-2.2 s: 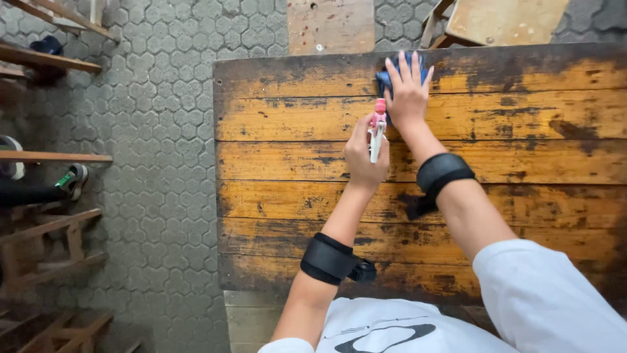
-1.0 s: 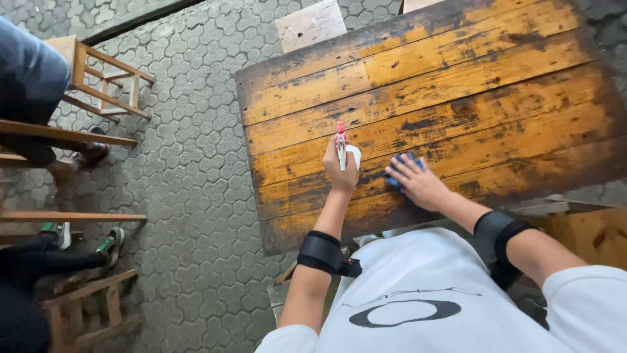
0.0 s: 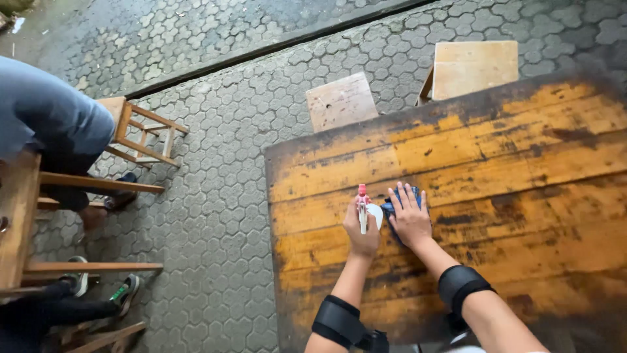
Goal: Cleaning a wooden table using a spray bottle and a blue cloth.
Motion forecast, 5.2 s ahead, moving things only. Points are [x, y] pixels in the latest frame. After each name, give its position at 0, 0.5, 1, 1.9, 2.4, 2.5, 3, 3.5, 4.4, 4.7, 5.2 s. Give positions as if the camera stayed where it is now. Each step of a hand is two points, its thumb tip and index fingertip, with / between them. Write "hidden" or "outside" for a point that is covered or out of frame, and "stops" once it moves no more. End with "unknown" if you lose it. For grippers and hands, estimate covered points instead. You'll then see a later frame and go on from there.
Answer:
blue cloth: [403, 209] [384, 164] [377, 138] [406, 245] [401, 227] [392, 216] [359, 155] [353, 140] [376, 238] [363, 226] [337, 169]
white spray bottle with pink nozzle: [367, 212] [363, 177] [353, 179] [352, 236] [351, 234] [349, 227] [340, 191] [333, 196] [323, 264] [317, 255] [308, 206]
left hand: [366, 211]/[363, 196] [363, 180]/[358, 164] [352, 179]/[349, 164] [351, 236]/[345, 219] [351, 235]/[344, 218] [349, 229]/[340, 212] [341, 192]/[333, 176] [331, 196]/[328, 181] [321, 262]/[317, 248] [318, 256]/[310, 239] [307, 206]/[302, 193]
right hand: [391, 215]/[391, 189] [373, 169]/[374, 142] [368, 144]/[366, 119] [402, 260]/[387, 235] [389, 234]/[379, 209] [381, 222]/[372, 198] [347, 161]/[342, 135] [341, 147]/[337, 122] [366, 246]/[357, 221] [352, 232]/[345, 207] [325, 175]/[322, 151]

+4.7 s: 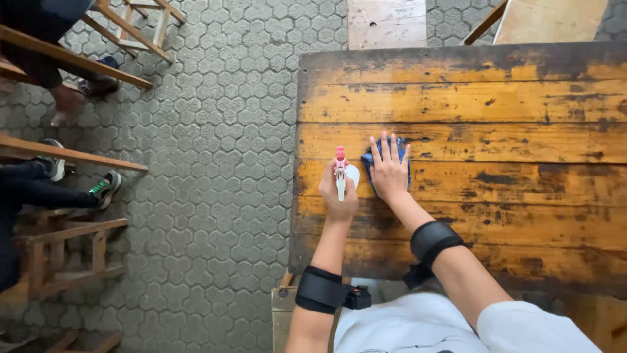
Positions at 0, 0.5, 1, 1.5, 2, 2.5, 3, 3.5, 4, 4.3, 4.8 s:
blue cloth: [386, 161] [370, 97] [373, 81] [366, 165] [367, 178] [359, 107] [353, 84] [336, 134] [314, 82] [314, 81] [387, 82]
white spray bottle with pink nozzle: [344, 176] [341, 125] [348, 130] [335, 178] [325, 191] [328, 141] [325, 119] [313, 157] [303, 151] [306, 147] [318, 159]
left hand: [344, 177]/[339, 158] [340, 124]/[338, 109] [346, 132]/[343, 114] [334, 178]/[331, 163] [324, 190]/[317, 174] [329, 145]/[322, 126] [326, 122]/[321, 104] [315, 159]/[304, 142] [304, 153]/[297, 136] [306, 149]/[298, 132] [318, 160]/[312, 144]
right hand: [372, 166]/[372, 138] [355, 101]/[359, 72] [359, 87]/[361, 59] [352, 173]/[350, 147] [352, 188]/[349, 161] [343, 111]/[344, 84] [339, 91]/[337, 62] [323, 145]/[313, 124] [305, 88]/[291, 67] [308, 87]/[293, 68] [378, 83]/[373, 62]

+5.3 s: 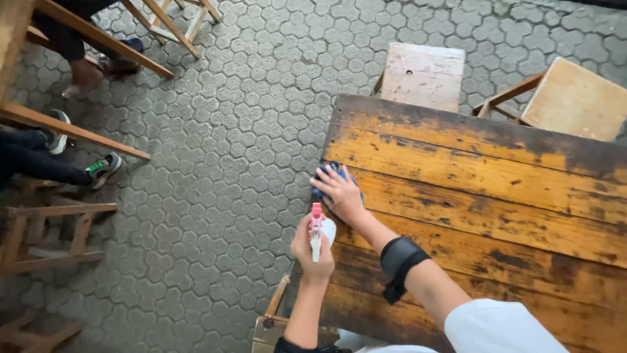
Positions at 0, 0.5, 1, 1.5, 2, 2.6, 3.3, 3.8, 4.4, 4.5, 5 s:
blue cloth: [336, 184] [352, 242] [352, 255] [366, 244] [359, 252] [344, 232] [331, 202] [338, 149] [350, 150] [349, 172] [322, 259]
white spray bottle with pink nozzle: [320, 231] [329, 268] [395, 269] [437, 294] [439, 296] [423, 293] [415, 262] [419, 218] [428, 226] [424, 232] [426, 277]
left hand: [321, 230]/[317, 214] [328, 268]/[325, 248] [419, 280]/[386, 248] [389, 264]/[364, 233] [376, 283]/[366, 246] [360, 253]/[360, 224] [350, 213]/[348, 186] [361, 158]/[351, 130] [365, 164]/[371, 138] [365, 188]/[372, 162] [335, 276]/[340, 249]
right hand: [323, 197]/[312, 180] [341, 264]/[330, 234] [378, 300]/[387, 250] [428, 288]/[432, 268] [435, 295]/[429, 271] [424, 296]/[418, 272] [412, 257]/[405, 234] [409, 198]/[409, 192] [420, 213]/[414, 197] [416, 217]/[410, 201] [415, 256]/[407, 245]

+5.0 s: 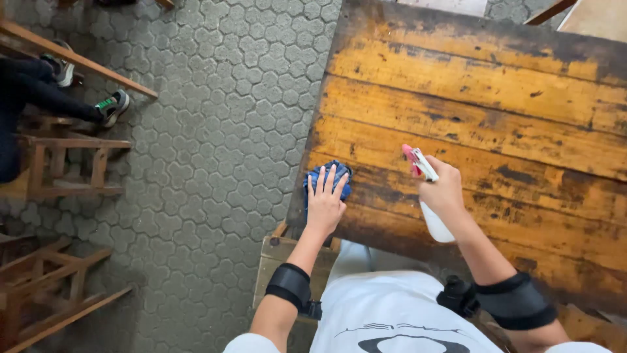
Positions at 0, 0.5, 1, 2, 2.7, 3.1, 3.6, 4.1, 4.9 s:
blue cloth: [327, 184] [320, 206] [350, 129] [326, 89] [307, 208] [341, 216] [351, 159] [348, 72] [371, 136]
white spray bottle with pink nozzle: [431, 198] [449, 271] [431, 182] [421, 169] [422, 242] [448, 283] [425, 218] [424, 141] [440, 179]
left hand: [339, 201]/[346, 174] [333, 224]/[339, 197] [369, 141]/[374, 112] [341, 103]/[336, 72] [319, 226]/[323, 200] [352, 233]/[360, 209] [370, 169]/[373, 142] [370, 71]/[361, 42] [383, 150]/[397, 130]
right hand: [421, 177]/[415, 167] [436, 260]/[428, 247] [423, 170]/[413, 150] [405, 141]/[407, 133] [402, 215]/[400, 204] [428, 255]/[424, 250] [413, 195]/[411, 185] [417, 108]/[417, 106] [433, 157]/[427, 145]

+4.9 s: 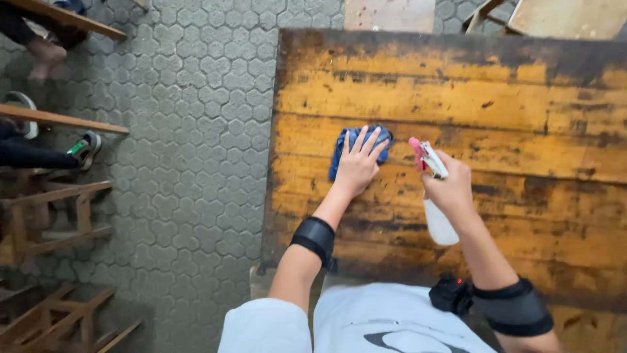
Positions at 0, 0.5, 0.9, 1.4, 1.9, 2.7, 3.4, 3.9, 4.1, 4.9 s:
blue cloth: [360, 148] [339, 237] [344, 223] [364, 116] [362, 110] [369, 235] [366, 214] [360, 136] [348, 93] [406, 128]
white spray bottle with pink nozzle: [436, 195] [459, 290] [461, 329] [449, 213] [460, 212] [471, 314] [482, 296] [475, 219] [475, 188] [499, 193]
left hand: [374, 161]/[386, 139] [351, 256]/[365, 235] [360, 232]/[366, 211] [387, 122]/[384, 91] [378, 116]/[383, 88] [383, 254]/[396, 236] [383, 225]/[391, 204] [380, 134]/[378, 111] [369, 84]/[358, 62] [422, 141]/[438, 116]
right hand: [426, 172]/[418, 159] [437, 258]/[436, 245] [447, 301]/[441, 292] [439, 190]/[431, 183] [445, 189]/[439, 173] [472, 289]/[465, 276] [486, 267]/[481, 262] [467, 196]/[464, 190] [463, 163]/[459, 145] [491, 178]/[488, 154]

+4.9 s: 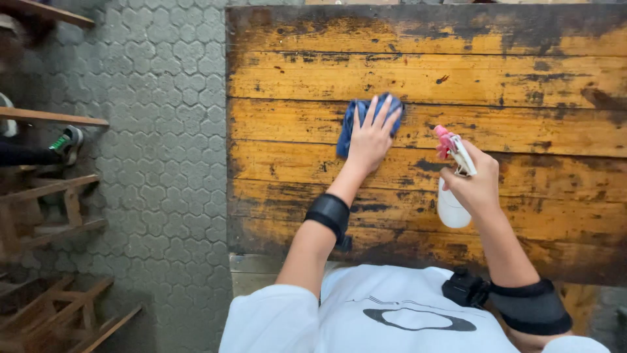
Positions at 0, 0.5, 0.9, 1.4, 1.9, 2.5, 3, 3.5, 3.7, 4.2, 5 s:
blue cloth: [369, 122] [345, 194] [349, 207] [351, 207] [350, 183] [363, 86] [365, 50] [388, 70] [365, 104] [368, 221] [366, 232]
white spray bottle with pink nozzle: [454, 182] [466, 291] outside outside [484, 314] [476, 158] [494, 117] [504, 148] [493, 189] [497, 299] [481, 344]
left hand: [387, 133]/[399, 108] [361, 209]/[370, 186] [365, 217]/[373, 199] [367, 216]/[375, 199] [370, 187]/[373, 164] [386, 81]/[375, 52] [387, 44]/[379, 16] [408, 76]/[412, 50] [385, 112]/[389, 86] [381, 235]/[396, 217] [382, 241]/[391, 225]
right hand: [446, 169]/[442, 145] [463, 277]/[462, 251] [454, 348]/[452, 334] outside [486, 305]/[489, 282] [474, 151]/[469, 115] [490, 112]/[484, 89] [506, 139]/[499, 123] [491, 178]/[487, 149] [493, 280]/[487, 271] [478, 316]/[473, 319]

